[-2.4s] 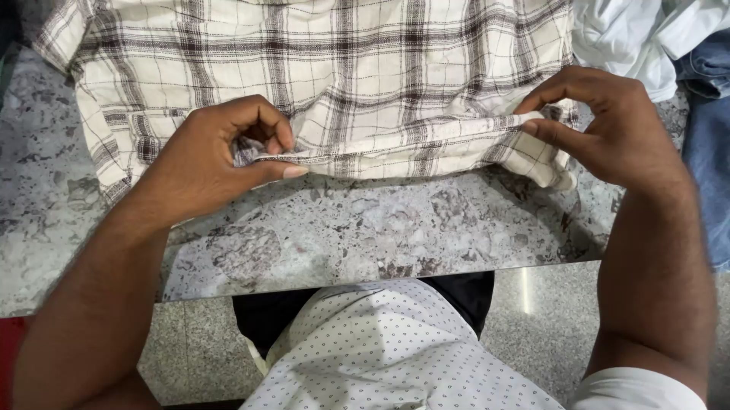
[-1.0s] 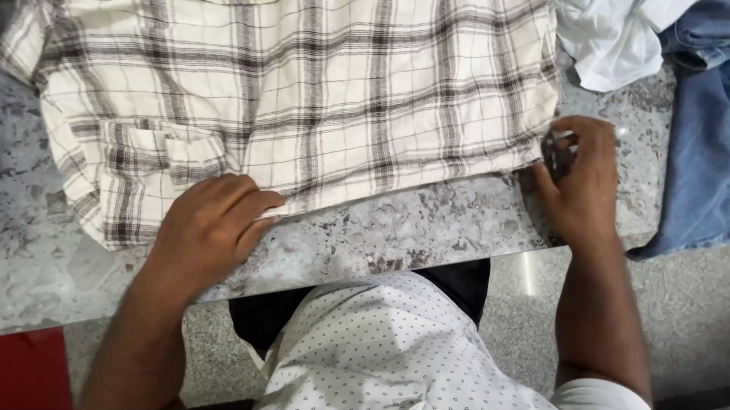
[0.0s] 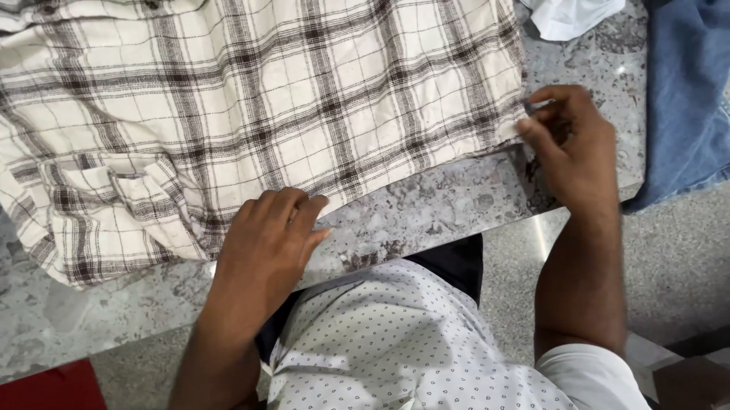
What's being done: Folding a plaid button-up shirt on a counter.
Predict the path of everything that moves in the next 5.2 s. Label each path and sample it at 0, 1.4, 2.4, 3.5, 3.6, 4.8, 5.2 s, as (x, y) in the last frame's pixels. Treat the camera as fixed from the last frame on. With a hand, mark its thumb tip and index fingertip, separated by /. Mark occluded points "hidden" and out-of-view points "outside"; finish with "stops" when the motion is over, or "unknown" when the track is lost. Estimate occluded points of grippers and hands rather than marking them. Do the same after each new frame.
cream plaid button-up shirt: (262, 97) (267, 100) (271, 112) (261, 98) (251, 103) (208, 138) (231, 138)
left hand: (327, 238)/(319, 202) (329, 238)/(320, 221) (329, 241)/(318, 226) (77, 207)/(32, 180) (79, 207)/(18, 175) (21, 334)/(20, 298) (23, 271)/(45, 256)
right hand: (521, 123)/(534, 106) (524, 116)/(524, 79) (544, 188)/(534, 177) (190, 191)/(181, 171) (190, 207)/(164, 190) (221, 234)/(214, 227) (247, 256)/(229, 253)

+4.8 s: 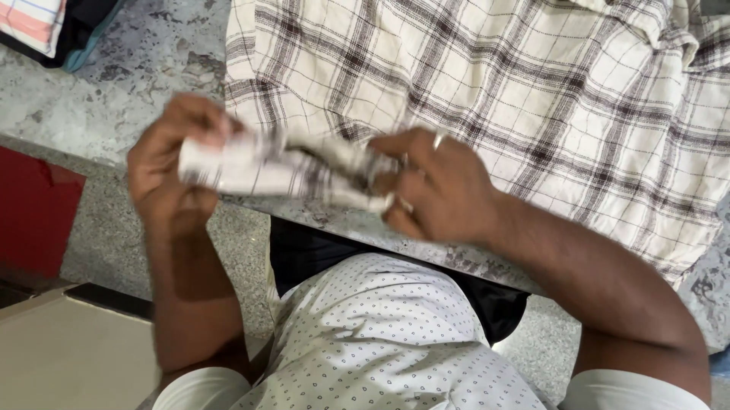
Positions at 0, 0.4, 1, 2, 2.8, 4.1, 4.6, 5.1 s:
cream plaid button-up shirt: (468, 97) (461, 107) (466, 111) (464, 117) (445, 102) (445, 102) (445, 102) (455, 100)
left hand: (225, 173)/(230, 144) (219, 123)/(226, 120) (207, 95)/(206, 103) (354, 259)/(360, 230) (361, 173)/(356, 85) (404, 185)/(429, 116) (411, 187)/(437, 117) (409, 187)/(439, 117)
right hand: (381, 180)/(384, 172) (391, 210)/(381, 200) (423, 214)/(398, 190) (420, 241)/(410, 215) (514, 205)/(569, 131) (582, 174)/(659, 110) outside outside

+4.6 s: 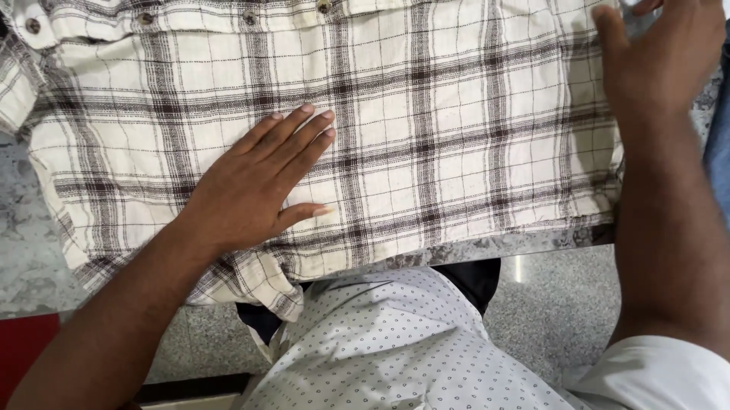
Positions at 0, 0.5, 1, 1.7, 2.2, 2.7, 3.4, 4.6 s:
cream plaid button-up shirt: (331, 114) (337, 111) (338, 112) (376, 119) (386, 122) (404, 108) (404, 108) (319, 123)
left hand: (324, 213)/(326, 132) (323, 213)/(328, 132) (324, 212)/(327, 132) (333, 212)/(339, 145) (604, 50)/(591, 58) unknown
right hand: (609, 12)/(634, 11) (662, 25)/(677, 19) (641, 72)/(649, 76) (658, 95)/(682, 64) (645, 93)/(675, 72) (624, 122)/(660, 109) (592, 223)/(603, 204) (354, 219)/(321, 134)

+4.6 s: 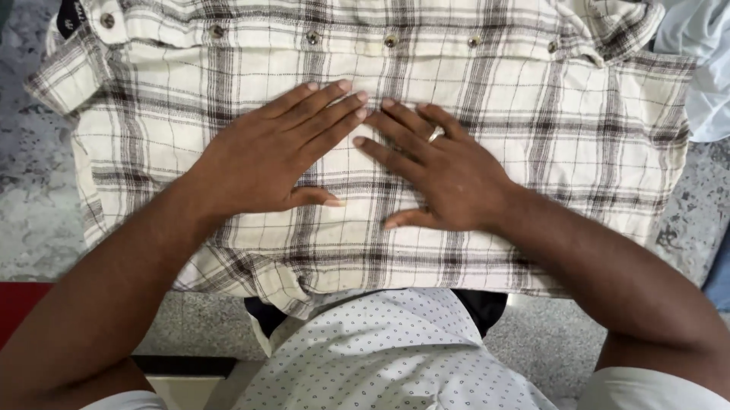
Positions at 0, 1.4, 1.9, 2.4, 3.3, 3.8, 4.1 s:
cream plaid button-up shirt: (382, 125) (382, 125) (386, 153) (385, 175) (380, 125) (378, 120) (379, 112)
left hand: (336, 209)/(358, 113) (394, 178)/(391, 133) (390, 158)/(382, 137) (285, 41)/outside outside unknown
right hand: (386, 228)/(363, 140) (448, 104)/(432, 101) (371, 97)/outside (397, 180)/(347, 181) outside outside (615, 2)/outside

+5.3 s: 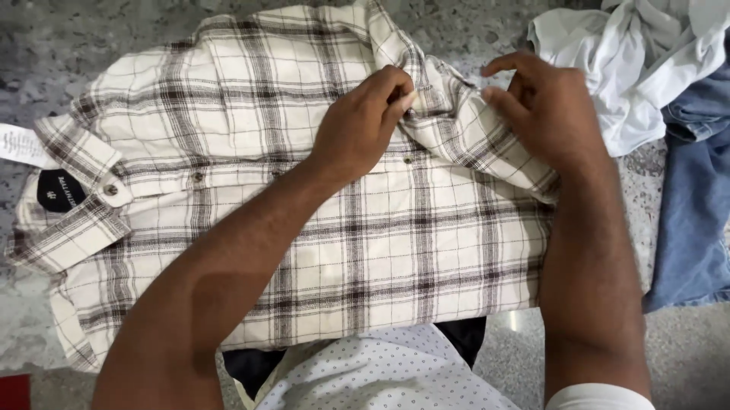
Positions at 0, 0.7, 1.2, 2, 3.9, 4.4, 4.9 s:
cream plaid button-up shirt: (331, 182) (329, 175) (333, 174) (334, 178) (348, 191) (358, 185) (360, 189)
left hand: (409, 97)/(404, 90) (386, 78)/(386, 72) (418, 119)/(412, 99) (419, 102)/(399, 39) (471, 81)/(490, 48) (461, 88)/(469, 75) (449, 86)/(447, 20)
right hand: (484, 93)/(491, 72) (454, 100)/(462, 65) (453, 120)/(454, 120) (603, 17)/(603, 5) (511, 48)/(506, 59) (538, 131)/(522, 99) (547, 101)/(554, 100)

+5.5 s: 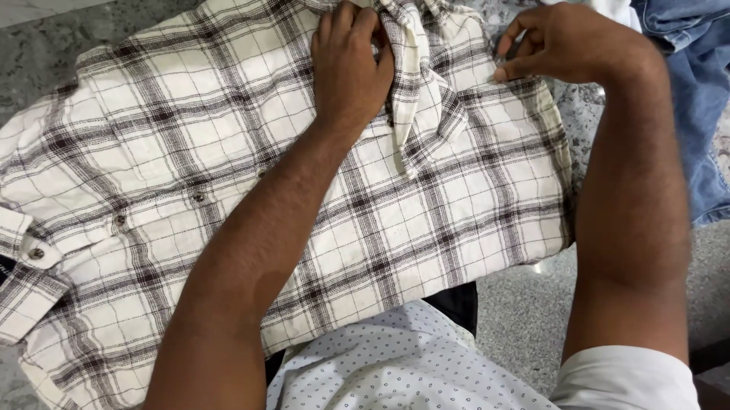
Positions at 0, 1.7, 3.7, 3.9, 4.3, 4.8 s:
cream plaid button-up shirt: (306, 182) (290, 185) (280, 173) (278, 172) (290, 177) (290, 177)
left hand: (383, 49)/(371, 17) (312, 85)/(301, 27) unknown

